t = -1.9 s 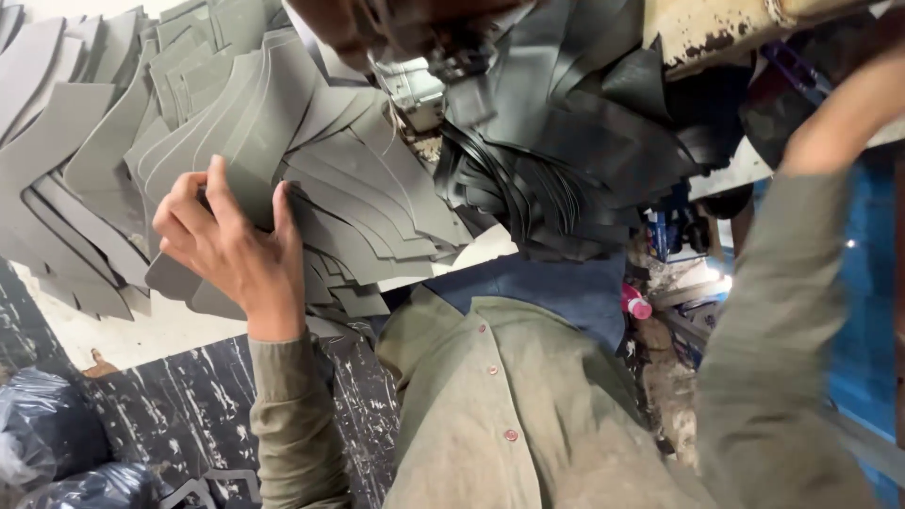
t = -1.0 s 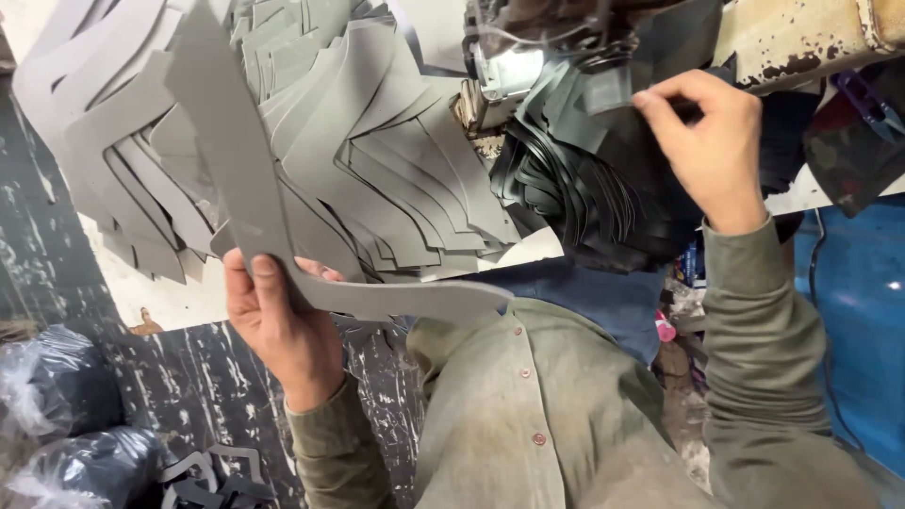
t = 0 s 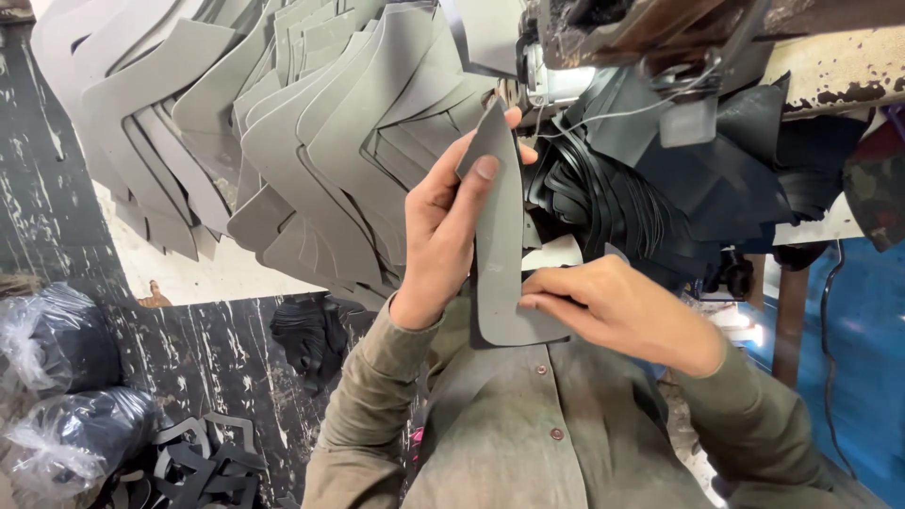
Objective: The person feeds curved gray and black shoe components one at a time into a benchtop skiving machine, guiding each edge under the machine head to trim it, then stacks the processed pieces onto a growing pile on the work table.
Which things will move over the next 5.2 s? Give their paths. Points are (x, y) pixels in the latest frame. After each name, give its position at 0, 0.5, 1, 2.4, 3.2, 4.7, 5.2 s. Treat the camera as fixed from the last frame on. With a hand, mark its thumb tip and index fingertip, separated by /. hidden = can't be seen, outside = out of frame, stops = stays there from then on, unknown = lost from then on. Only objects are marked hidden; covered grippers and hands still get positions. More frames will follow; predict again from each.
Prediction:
gray V-shaped shoe piece: (501, 283) (500, 228) (509, 205) (543, 136) (513, 106) outside outside
black curved shoe piece: (478, 334) (479, 225) (481, 115) hidden hidden hidden hidden
left hand: (485, 161)/(509, 119) (524, 125)/(527, 90) (534, 110)/(521, 51) (508, 67)/(501, 23) (509, 136)/(504, 76) outside outside
right hand: (527, 309)/(524, 297) (500, 268)/(497, 259) (524, 234)/(520, 228) (565, 143)/(556, 138) (546, 131)/(530, 135) unknown

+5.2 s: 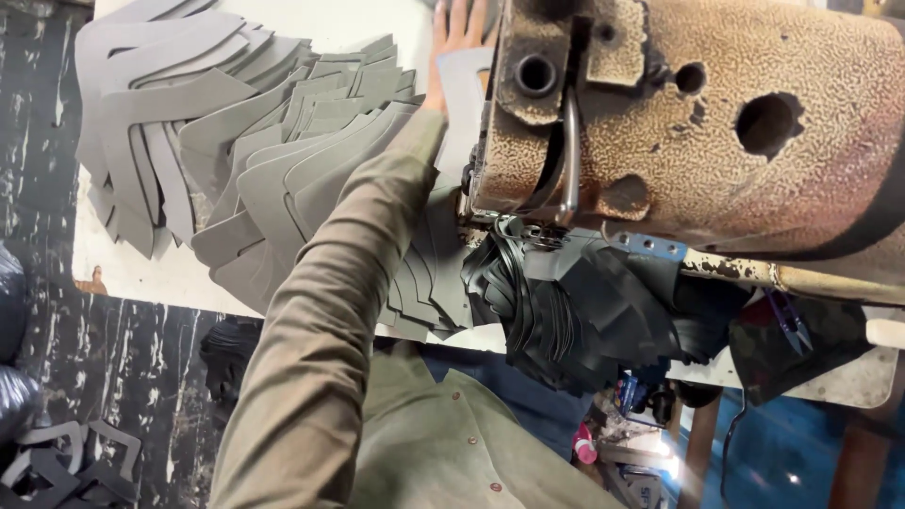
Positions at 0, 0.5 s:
gray V-shaped shoe piece: (461, 82) (466, 143)
left hand: (506, 55)/(506, 3) (413, 195)/(412, 165)

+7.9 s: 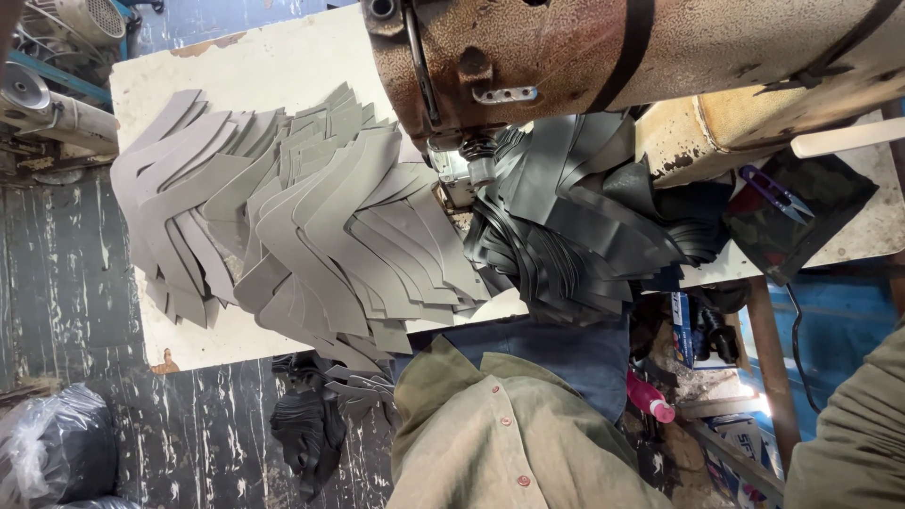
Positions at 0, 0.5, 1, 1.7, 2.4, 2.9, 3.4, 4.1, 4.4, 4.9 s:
white oil bottle with long nozzle: hidden hidden (208, 188) (361, 222) (413, 168) (387, 165) (390, 167) (392, 164) (403, 192) (433, 260)
right hand: (821, 236)/(812, 221) (770, 214)/(756, 190) (549, 167)/(538, 138) (456, 153)/(448, 118) (469, 152)/(464, 135) (477, 155)/(471, 147) (482, 156)/(484, 159) (484, 155)/(495, 164) (500, 155)/(495, 172) (496, 194)/(483, 160)

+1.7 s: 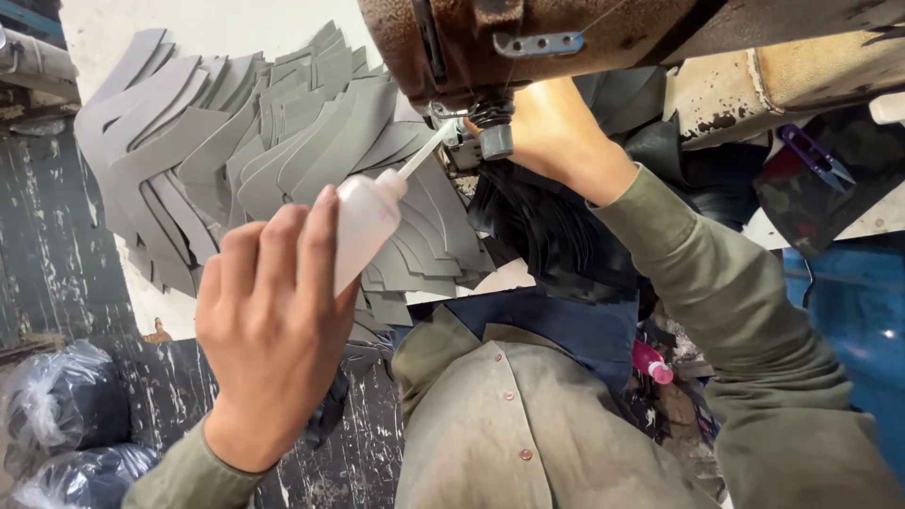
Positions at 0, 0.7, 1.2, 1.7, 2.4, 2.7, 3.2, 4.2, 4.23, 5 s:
white oil bottle with long nozzle: (356, 226) (423, 165) (390, 166) (394, 170) (397, 164) (408, 190) (441, 252) hidden hidden hidden
left hand: (337, 254)/(321, 185) (388, 199)/(403, 137) (414, 185)/(421, 126) (420, 194)/(428, 129) (423, 187)/(435, 125) (367, 199)/(374, 156) (467, 266)/(427, 226) (610, 312)/(615, 284) (608, 311)/(612, 282) (296, 255)/(276, 237)
right hand: (469, 124)/(460, 79) (486, 125)/(479, 102) (495, 127)/(487, 117) (501, 128)/(503, 131) (503, 127)/(515, 138) (521, 127)/(515, 146) (518, 178)/(501, 133) (833, 136)/(862, 96) (818, 126)/(843, 89) (623, 197)/(620, 188)

